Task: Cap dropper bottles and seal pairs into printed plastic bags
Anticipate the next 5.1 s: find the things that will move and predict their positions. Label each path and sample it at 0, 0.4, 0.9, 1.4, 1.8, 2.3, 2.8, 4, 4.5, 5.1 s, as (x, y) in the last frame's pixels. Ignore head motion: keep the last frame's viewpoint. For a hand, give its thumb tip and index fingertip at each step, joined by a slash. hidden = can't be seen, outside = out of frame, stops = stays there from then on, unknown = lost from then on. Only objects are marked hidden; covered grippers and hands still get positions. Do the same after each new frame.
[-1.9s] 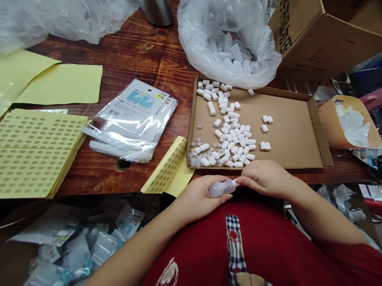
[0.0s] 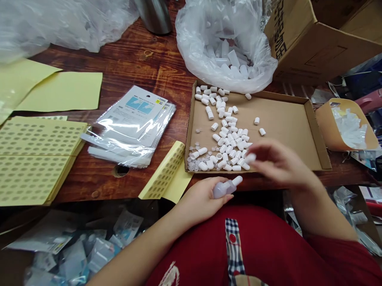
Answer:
pair of translucent dropper bottles: (223, 189) (220, 192) (221, 193) (219, 193) (218, 192) (222, 198) (230, 193) (253, 175) (250, 209) (267, 189)
white bottle cap: (238, 180) hidden hidden hidden hidden hidden (247, 177) (269, 172) (265, 207) hidden
white bottle cap: (250, 159) (227, 187) (229, 190) (227, 189) (225, 186) (230, 193) (229, 192) (253, 168) (240, 208) hidden
printed plastic bag: (131, 121) (131, 121) (131, 121) (131, 121) (131, 121) (131, 121) (131, 121) (130, 114) (176, 91) (243, 152)
left hand: (232, 195)/(231, 186) (232, 197)/(234, 183) (233, 198)/(233, 191) (233, 200)/(231, 194) (232, 197)/(230, 194) (236, 201)/(233, 193) (250, 211)/(245, 171) (133, 104)/(104, 104) (171, 117)/(185, 109) (254, 182)/(259, 168)
right hand: (253, 156)/(248, 147) (235, 190)/(227, 188) (227, 195)/(229, 185) (225, 193)/(223, 185) (222, 190)/(225, 183) (235, 205)/(227, 185) (216, 216)/(206, 189) (240, 186)/(242, 168) (241, 232)/(232, 204) (265, 209)/(248, 180)

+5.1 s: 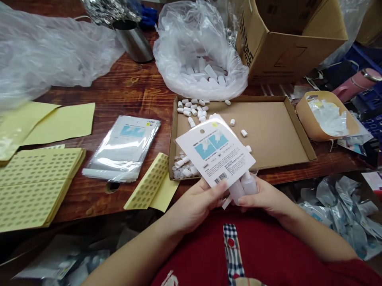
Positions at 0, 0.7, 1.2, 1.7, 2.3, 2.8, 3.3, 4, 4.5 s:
pair of translucent dropper bottles: (243, 188) (242, 195) (230, 201) hidden hidden hidden hidden hidden hidden
printed plastic bag: (217, 155) (219, 170) (220, 173) (218, 172) (224, 175) (228, 180) (233, 178) (238, 174) (238, 178)
white adhesive backing strip: (227, 202) (230, 210) (237, 210) (231, 218) (238, 215) (237, 219) (243, 220) (251, 215) (246, 218)
left hand: (223, 182)/(232, 168) (230, 213)/(236, 184) (231, 217)/(235, 186) (227, 190)/(231, 171) (241, 199)/(245, 187) (244, 207)/(251, 198) (243, 200)/(247, 187) (249, 198)/(248, 177) (242, 203)/(238, 185)
right hand: (238, 207)/(228, 181) (248, 208)/(246, 171) (236, 213)/(235, 164) (241, 197)/(241, 172) (251, 195)/(249, 160) (250, 190)/(248, 175) (251, 184)/(250, 176) (256, 181)/(260, 186) (256, 189)/(254, 189)

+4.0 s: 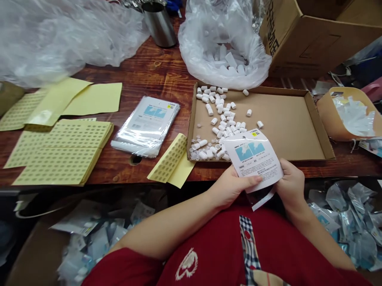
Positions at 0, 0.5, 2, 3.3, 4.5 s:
printed plastic bag: (253, 161) (251, 166) (247, 154) (248, 152) (249, 157)
white adhesive backing strip: (263, 200) (256, 204) hidden (339, 140) hidden
left hand: (266, 181)/(264, 163) (256, 188)/(251, 172) (250, 179)/(251, 172) (245, 174)/(245, 168) (247, 181)/(246, 174)
right hand: (269, 170)/(273, 176) (268, 179)/(266, 179) (240, 192)/(239, 193) (364, 129)/(365, 132) (363, 117)/(361, 116)

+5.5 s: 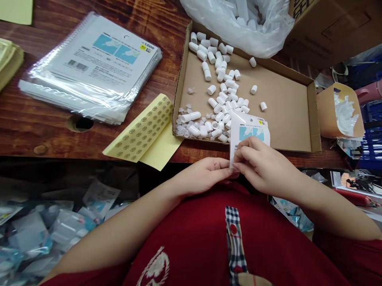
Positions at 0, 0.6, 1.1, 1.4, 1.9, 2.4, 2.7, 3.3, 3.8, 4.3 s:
printed plastic bag: (249, 141) (248, 141) (249, 141) (250, 138) (250, 143) (248, 144) (241, 146) (235, 150) (227, 155) (246, 168)
left hand: (243, 171)/(246, 175) (238, 171)/(243, 174) (241, 168)/(247, 176) (242, 166)/(248, 174) (237, 164)/(242, 162) (238, 169)/(237, 162) (231, 169)/(232, 165) (226, 170)/(228, 173) (225, 175)/(226, 171) (243, 183)/(242, 171)
right hand: (238, 162)/(238, 166) (236, 159)/(236, 163) (237, 159)/(235, 163) (234, 156)/(233, 157) (269, 177)/(280, 168) (269, 170)/(268, 172) (267, 168)/(264, 172) (266, 169)/(261, 174) (261, 177)/(255, 174) (281, 196)/(275, 192)

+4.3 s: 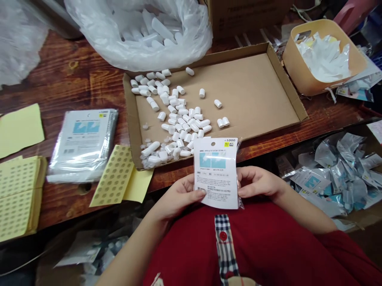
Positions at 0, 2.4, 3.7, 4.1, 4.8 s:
printed plastic bag: (217, 172) hidden (82, 269) stops
folded yellow sticker sheet: (121, 177) (124, 183) (120, 194) (122, 182) (122, 182)
left hand: (203, 193)/(212, 178) (123, 198)/(70, 196) (93, 209)/(90, 200) (73, 217)/(53, 205) (165, 50)/(163, 45)
right hand: (240, 196)/(239, 192) outside/(128, 2) (67, 205)/(76, 205) (74, 171)/(79, 172) (196, 94)/(200, 98)

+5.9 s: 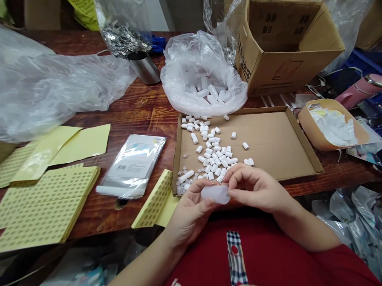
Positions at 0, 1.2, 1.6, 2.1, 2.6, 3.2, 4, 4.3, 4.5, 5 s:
translucent dropper bottle: (215, 194) (227, 164) (254, 166) (242, 161) (195, 207) (200, 211) (207, 209) (208, 211) (208, 212) (206, 206)
translucent dropper bottle: hidden hidden hidden (223, 146) (183, 211) (189, 219) (197, 216) (198, 218) (199, 218) (197, 214)
clear dropper nozzle: hidden hidden hidden hidden (168, 161) (177, 178) (190, 204) (193, 207) (192, 209) (199, 200)
left hand: (214, 199)/(211, 186) (219, 123)/(215, 122) (223, 100)/(215, 93) (216, 153)/(220, 143) (201, 220)/(208, 203) (203, 223)/(205, 206) (207, 219)/(211, 206) (207, 221)/(213, 210) (207, 222)/(213, 212) (206, 217)/(210, 206)
right hand: (229, 196)/(232, 194) (224, 177)/(220, 157) (251, 173)/(252, 152) (243, 170)/(247, 148) (194, 226)/(185, 197) (185, 156)/(184, 156) (203, 207)/(203, 203) (207, 205)/(207, 206) (209, 205)/(210, 210) (178, 184)/(181, 187)

